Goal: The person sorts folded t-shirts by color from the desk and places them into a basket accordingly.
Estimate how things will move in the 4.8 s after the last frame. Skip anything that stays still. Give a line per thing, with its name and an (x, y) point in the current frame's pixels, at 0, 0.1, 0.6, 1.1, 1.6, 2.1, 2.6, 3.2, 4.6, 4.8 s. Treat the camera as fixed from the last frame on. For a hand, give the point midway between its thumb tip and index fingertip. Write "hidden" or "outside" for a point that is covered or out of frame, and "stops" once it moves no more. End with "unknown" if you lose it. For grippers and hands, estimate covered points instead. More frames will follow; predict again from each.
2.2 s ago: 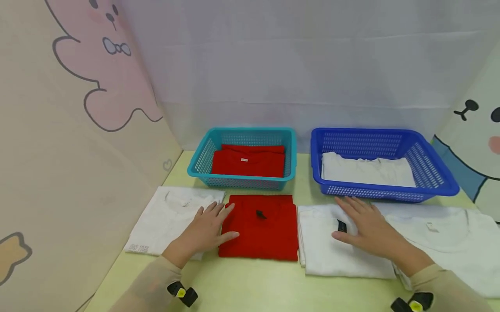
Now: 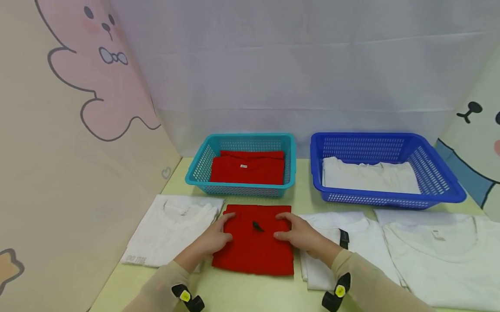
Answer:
red folded t-shirt with black tag: (255, 240) (256, 240) (255, 239) (258, 223) (257, 190) (250, 167) (247, 158) (246, 166) (247, 171) (248, 171)
left hand: (233, 225) (232, 226) (231, 224) (231, 206) (230, 178) (224, 154) (224, 145) (227, 157) (228, 156) (239, 162)
right hand: (273, 226) (273, 227) (275, 226) (284, 209) (283, 176) (272, 152) (267, 146) (264, 157) (264, 154) (272, 152)

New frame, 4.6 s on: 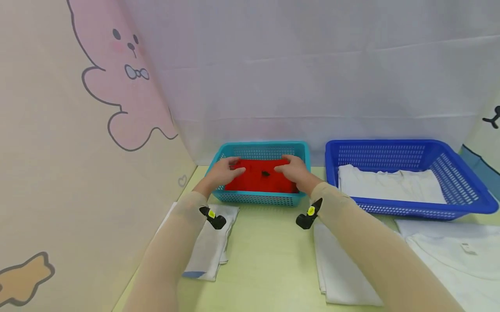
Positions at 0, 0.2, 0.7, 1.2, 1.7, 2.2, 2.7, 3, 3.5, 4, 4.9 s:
white folded t-shirt with black tag: (361, 263) (361, 263) (361, 263) (361, 263) (367, 262) (347, 254) (340, 251) (340, 252) (341, 254) (339, 253) (348, 254)
left hand: (242, 163) (253, 169) (283, 212) (316, 242) (334, 260) (316, 250) (307, 242) (307, 241) (310, 240) (309, 241) (312, 238)
right hand: (278, 161) (286, 159) (364, 180) (392, 229) (374, 257) (357, 250) (359, 245) (370, 247) (365, 247) (357, 243) (369, 242)

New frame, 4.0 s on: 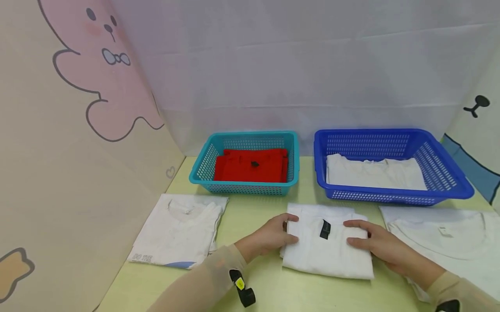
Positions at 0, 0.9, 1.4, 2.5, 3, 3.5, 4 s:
white folded t-shirt with black tag: (326, 242) (335, 243) (347, 210) (367, 158) (369, 164) (368, 168) (366, 172)
left hand: (298, 231) (300, 228) (308, 198) (333, 150) (336, 155) (339, 160) (346, 163)
right hand: (343, 231) (355, 231) (372, 196) (388, 142) unknown

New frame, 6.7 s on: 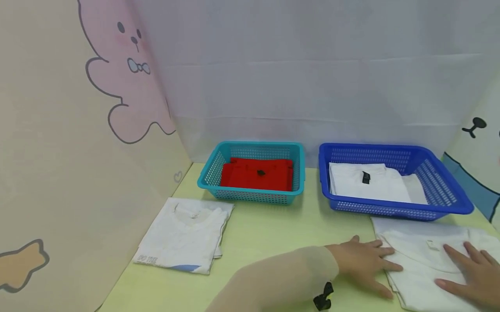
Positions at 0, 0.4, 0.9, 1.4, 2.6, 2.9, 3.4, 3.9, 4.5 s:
large white folded t-shirt with white tag: (446, 267) (415, 263) (366, 254) (331, 247) (330, 248) (330, 249) (330, 249) (331, 248) (349, 243)
left hand: (399, 283) (366, 278) (316, 266) (284, 257) (287, 220) (288, 220) (292, 228) (293, 228) (302, 220)

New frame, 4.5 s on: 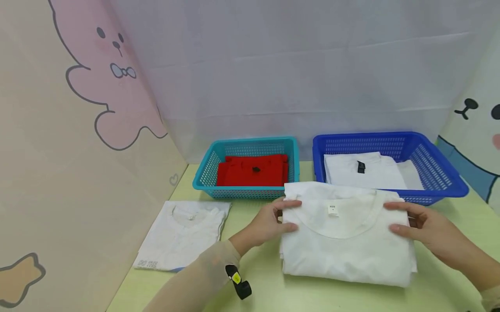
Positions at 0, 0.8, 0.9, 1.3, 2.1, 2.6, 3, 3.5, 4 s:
large white folded t-shirt with white tag: (346, 235) (370, 176) (371, 170) (380, 153) (377, 160) (375, 160) (375, 162) (371, 167) (371, 167)
left hand: (299, 215) (322, 160) (324, 155) (333, 142) (331, 152) (336, 153) (342, 157) (346, 158) (350, 158)
right hand: (386, 215) (411, 157) (411, 151) (419, 130) (411, 141) (408, 145) (402, 148) (405, 147) (408, 145)

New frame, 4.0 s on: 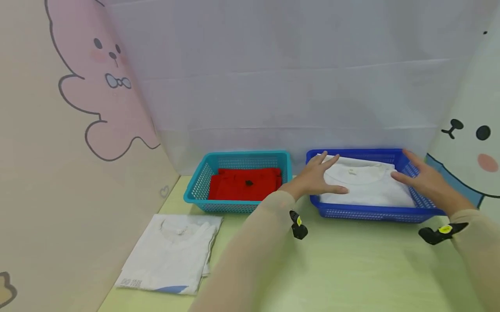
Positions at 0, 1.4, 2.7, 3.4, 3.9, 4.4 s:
white folded t-shirt with blue print: (170, 252) (170, 252) (175, 252) (196, 255) (225, 258) (259, 258)
left hand: (341, 173) (203, 234) (174, 251) (196, 254) (227, 255) (262, 253)
right hand: (397, 161) (275, 233) (192, 270) (218, 273) (251, 276) (290, 275)

